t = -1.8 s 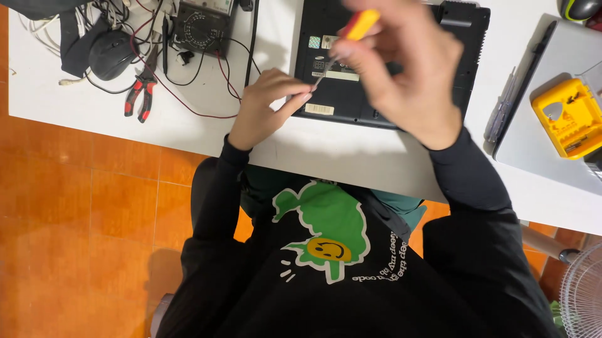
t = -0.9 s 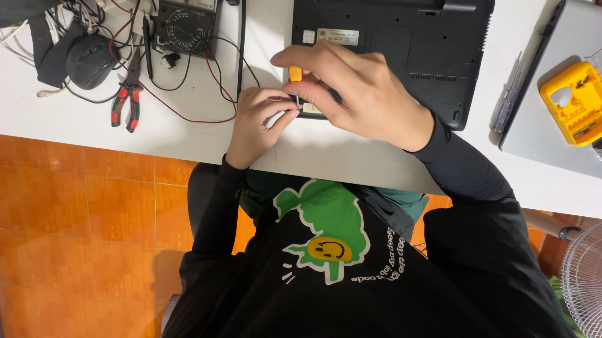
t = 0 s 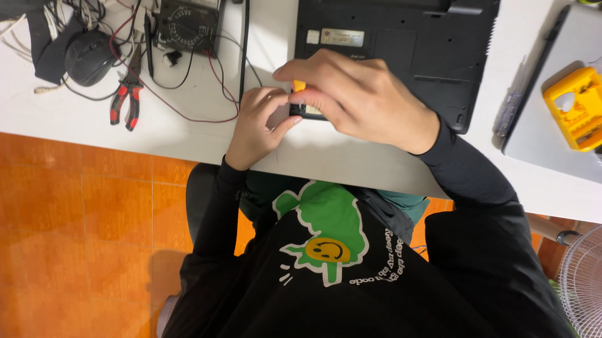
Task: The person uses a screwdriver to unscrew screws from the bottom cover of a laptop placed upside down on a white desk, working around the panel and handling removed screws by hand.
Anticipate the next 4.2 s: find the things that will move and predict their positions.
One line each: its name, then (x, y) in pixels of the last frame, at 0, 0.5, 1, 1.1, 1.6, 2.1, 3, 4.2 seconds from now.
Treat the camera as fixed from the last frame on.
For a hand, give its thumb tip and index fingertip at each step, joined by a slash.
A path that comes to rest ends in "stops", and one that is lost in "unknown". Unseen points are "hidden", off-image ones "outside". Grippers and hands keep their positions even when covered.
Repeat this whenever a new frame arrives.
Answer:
right hand: (293, 100)/(284, 70) (299, 110)/(284, 84) (298, 108)/(285, 86) (294, 107)/(278, 80) (300, 105)/(281, 90) (308, 118)/(285, 95) (315, 118)/(281, 107) (309, 129)/(287, 110)

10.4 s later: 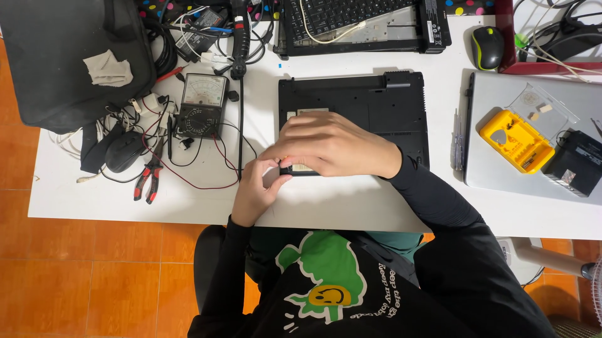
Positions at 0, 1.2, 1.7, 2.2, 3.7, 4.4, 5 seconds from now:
left hand: (288, 178)/(274, 163) (289, 179)/(276, 162) (289, 180)/(277, 164) (288, 179)/(276, 164) (293, 182)/(283, 159) (298, 179)/(292, 162) (302, 177)/(294, 159)
right hand: (282, 166)/(265, 159) (283, 172)/(264, 164) (282, 177)/(265, 169) (283, 176)/(273, 172) (285, 184)/(270, 171) (288, 175)/(276, 163) (289, 164)/(278, 154)

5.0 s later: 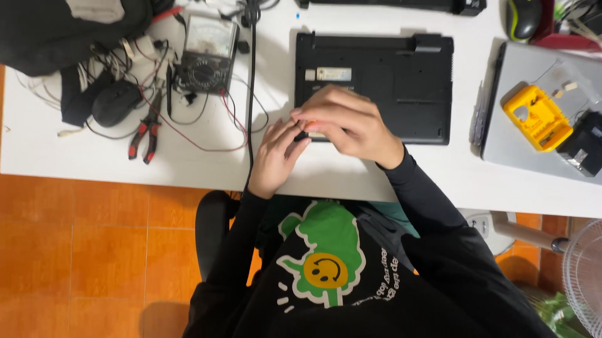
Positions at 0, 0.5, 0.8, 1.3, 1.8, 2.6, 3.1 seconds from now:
yellow and red handled screwdriver: (310, 124) (312, 118) (311, 120) (311, 115) (321, 109) (322, 113) (321, 114)
right hand: (307, 128)/(297, 115) (304, 123)/(302, 108) (301, 126)/(302, 109) (302, 127)/(299, 106) (324, 107)/(322, 84) (325, 113)/(322, 90) (324, 114)/(321, 91)

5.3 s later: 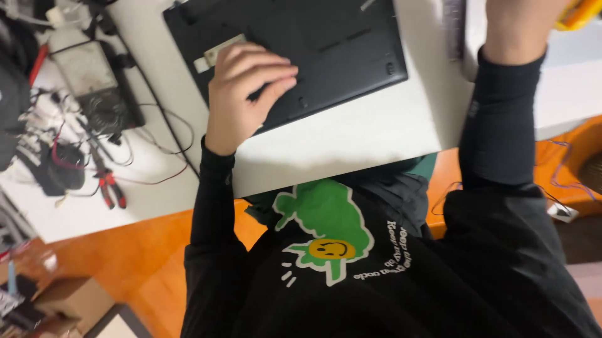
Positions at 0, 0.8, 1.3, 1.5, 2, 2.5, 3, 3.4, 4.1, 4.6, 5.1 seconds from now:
yellow and red handled screwdriver: hidden outside outside (434, 4) (435, 29) (440, 19) outside outside outside outside (225, 11)
left hand: (294, 79)/(290, 69) (291, 99)/(287, 92) (139, 96)/(137, 87) (154, 100)/(153, 92) (148, 103)/(146, 95) (145, 96)/(137, 85) (159, 77)/(148, 69) (220, 29)/(216, 17) (229, 41)/(230, 28) (228, 47)/(230, 29) (224, 41)/(229, 27)

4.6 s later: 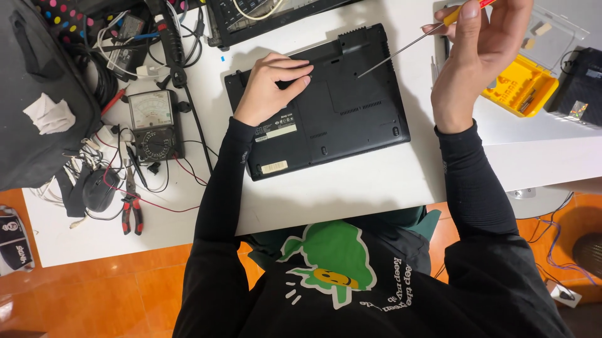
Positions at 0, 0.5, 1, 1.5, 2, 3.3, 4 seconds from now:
yellow and red handled screwdriver: (435, 28) (333, 38) (310, 34) (313, 28) (308, 32) (298, 37) (294, 46)
right hand: (469, 10)/outside (355, 12)/(360, 2) (308, 20)/(313, 5) (313, 12)/outside (312, 19)/(290, 2) (285, 49)/(281, 26) (287, 56)/(272, 32)

